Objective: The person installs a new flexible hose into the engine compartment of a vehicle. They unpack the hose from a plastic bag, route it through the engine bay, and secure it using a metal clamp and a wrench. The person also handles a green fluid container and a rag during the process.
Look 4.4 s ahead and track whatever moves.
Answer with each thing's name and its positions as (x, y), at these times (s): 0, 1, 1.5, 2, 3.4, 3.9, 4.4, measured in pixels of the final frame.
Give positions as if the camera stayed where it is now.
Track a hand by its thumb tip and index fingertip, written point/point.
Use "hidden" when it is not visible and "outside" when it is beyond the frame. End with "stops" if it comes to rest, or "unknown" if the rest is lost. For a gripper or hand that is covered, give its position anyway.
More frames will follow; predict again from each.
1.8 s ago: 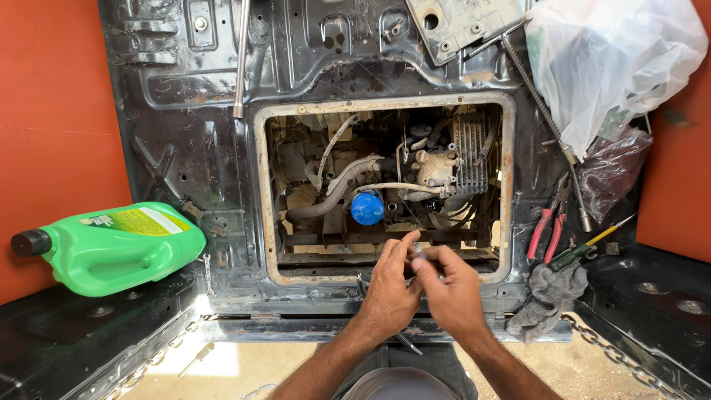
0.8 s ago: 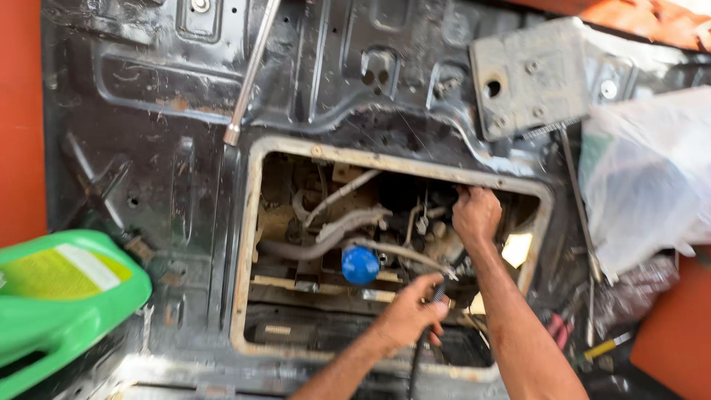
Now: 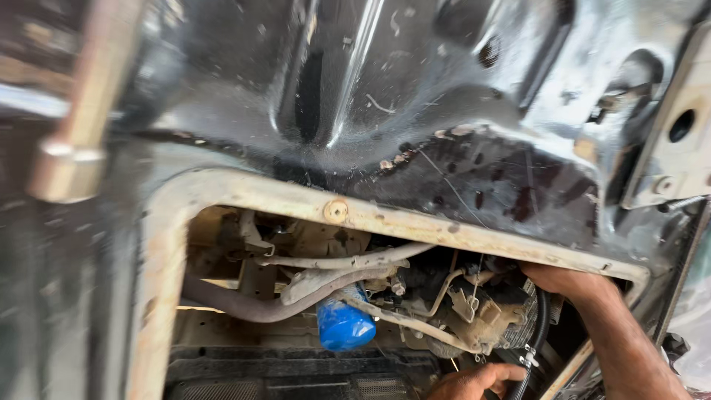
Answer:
black flexible hose with metal fittings: (531, 353) (539, 367) (509, 365) (505, 360) (559, 354) (539, 354) (544, 332)
left hand: outside/(518, 370) outside/(509, 382) outside/(491, 375) outside/(503, 378) (588, 393)/(554, 375) (556, 336)/(540, 346) (556, 309)/(546, 319)
right hand: (523, 244)/(515, 231) (531, 254)/(517, 239) (514, 255)/(502, 243) (494, 259)/(485, 252) (560, 364)/(538, 350) (578, 348)/(593, 332) (588, 329)/(587, 314)

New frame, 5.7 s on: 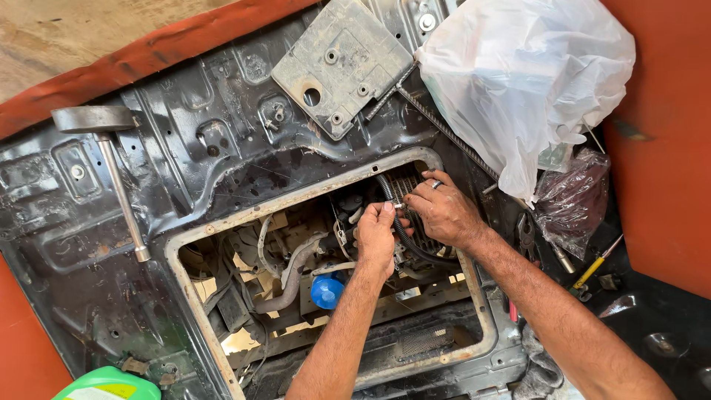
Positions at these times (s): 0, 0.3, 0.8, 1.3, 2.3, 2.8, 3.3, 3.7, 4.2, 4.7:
black flexible hose with metal fittings: (400, 228) (398, 228) (400, 227) (405, 225) (406, 234) (407, 227) (406, 223) (401, 203) (409, 212) (420, 239)
left hand: (389, 205)/(396, 211) (389, 206)/(394, 212) (395, 207)/(391, 214) (398, 205)/(399, 214) (401, 206)/(398, 215) (401, 205)/(398, 217) (403, 209)/(399, 217) (403, 209)/(400, 215) (405, 205)/(409, 207) (416, 267)/(411, 234)
right hand: (423, 207)/(409, 202) (417, 208)/(410, 204) (412, 210)/(413, 208) (417, 206)/(409, 202) (416, 211)/(414, 210) (417, 210)/(415, 208) (414, 211)/(415, 211) (409, 212)/(415, 210) (425, 215)/(428, 199) (434, 257)/(445, 251)

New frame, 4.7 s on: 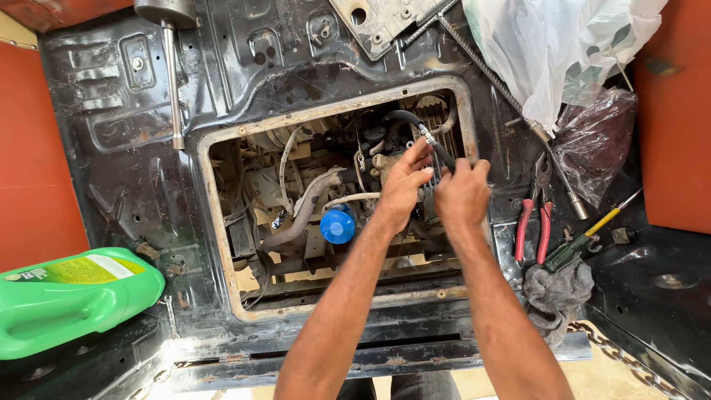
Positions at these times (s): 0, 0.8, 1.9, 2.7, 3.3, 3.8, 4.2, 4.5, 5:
black flexible hose with metal fittings: (437, 149) (454, 165) (448, 164) (434, 166) (431, 160) (430, 161) (431, 163) (435, 159) (429, 167)
left hand: (429, 172)/(428, 143) (407, 241)/(407, 226) (320, 270)/(319, 262) (397, 244)/(394, 239) (396, 240)/(394, 243) (388, 242)/(390, 249) (389, 244)/(390, 250) (390, 241)/(388, 253) (389, 245)/(386, 244)
right hand: (447, 170)/(459, 168) (416, 247)/(409, 231) (401, 228)/(406, 220) (405, 245)/(403, 233) (402, 246)/(401, 238) (397, 250)/(395, 243) (403, 249)/(402, 243) (403, 249)/(399, 243) (404, 246)/(405, 240)

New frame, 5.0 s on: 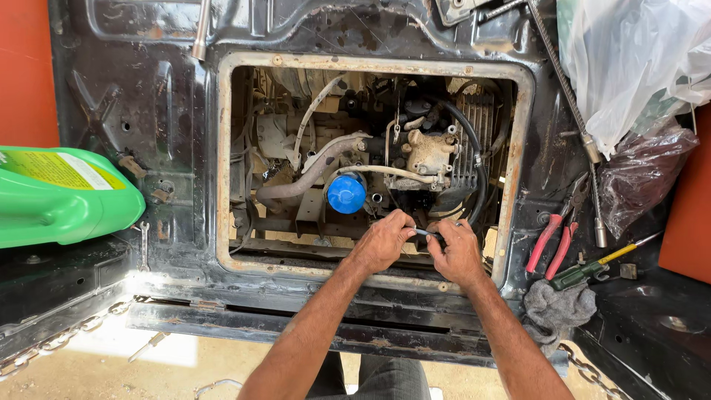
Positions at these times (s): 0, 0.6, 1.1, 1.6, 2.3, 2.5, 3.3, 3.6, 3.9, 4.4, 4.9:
black flexible hose with metal fittings: (479, 161) (497, 153) (502, 160) (503, 154) (505, 159) (506, 162) (511, 157) (510, 154) (505, 153) (502, 143) (502, 143)
left hand: (414, 232)/(409, 230) (305, 225)/(307, 218) (262, 252)/(268, 245) (263, 249)/(267, 244) (263, 249)/(268, 244) (262, 251)/(266, 246) (264, 251)/(267, 248) (264, 252)/(268, 249) (264, 252)/(269, 248) (266, 248)/(271, 243) (272, 248)/(277, 245)
right hand: (429, 237)/(430, 231) (432, 214)/(434, 213) (432, 211)/(436, 210) (432, 208)/(436, 206) (430, 209)/(430, 206) (430, 214)/(432, 212) (433, 219)/(436, 216) (429, 218)/(430, 203) (427, 215)/(433, 204) (448, 242)/(454, 240) (460, 241)/(464, 235)

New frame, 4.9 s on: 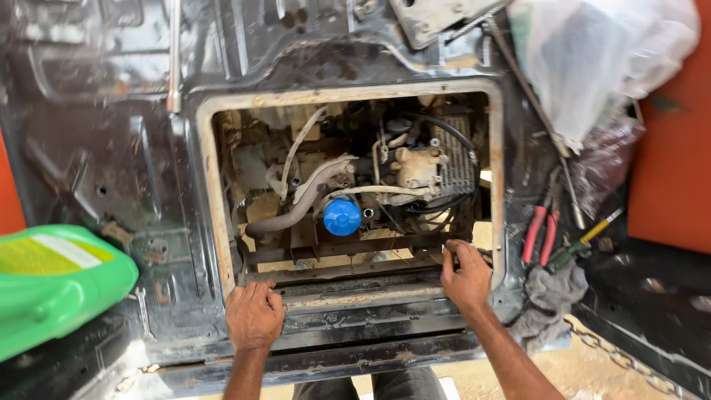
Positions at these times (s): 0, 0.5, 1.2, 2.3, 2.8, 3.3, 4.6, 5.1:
small silver open-end wrench: (144, 312) (144, 312) (110, 316) hidden hidden hidden hidden hidden
left hand: (268, 293)/(271, 288) (266, 284)/(268, 281) (127, 322)/(116, 323) (247, 297)/(237, 300) (411, 188)/(403, 174) (323, 33)/(299, 9) (325, 35)/(305, 21) (326, 33)/(304, 18)
right hand: (449, 252)/(452, 245) (520, 216)/(540, 218) (421, 248)/(426, 246) (362, 290)/(366, 279) (501, 165)/(494, 178) (470, 108)/(474, 117) (457, 98)/(453, 115) (467, 122)/(461, 136)

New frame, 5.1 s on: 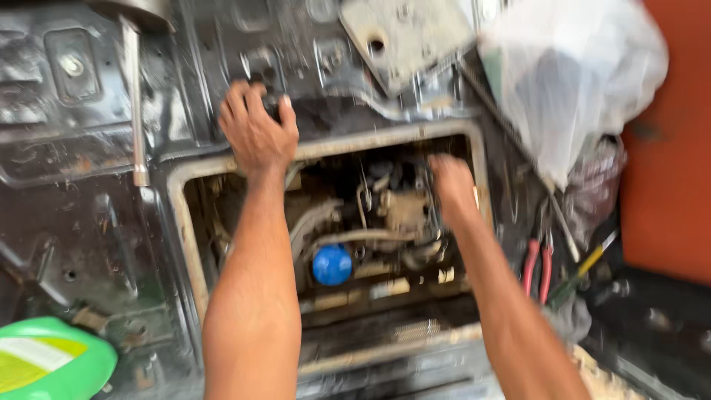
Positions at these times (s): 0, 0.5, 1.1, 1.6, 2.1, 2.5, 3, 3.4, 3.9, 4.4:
small silver open-end wrench: hidden (436, 222) (471, 167) (444, 151) (445, 217) (468, 174) (449, 156) (455, 210) (514, 177) (517, 177)
right hand: (435, 152)/(431, 165) (435, 218)/(441, 221) (461, 165)/(464, 169) (435, 152)/(441, 153) (440, 219)/(447, 220) (458, 170)/(464, 178) (438, 154)/(445, 163) (446, 200)/(449, 205) (515, 196)/(520, 202) (515, 199)/(526, 205)

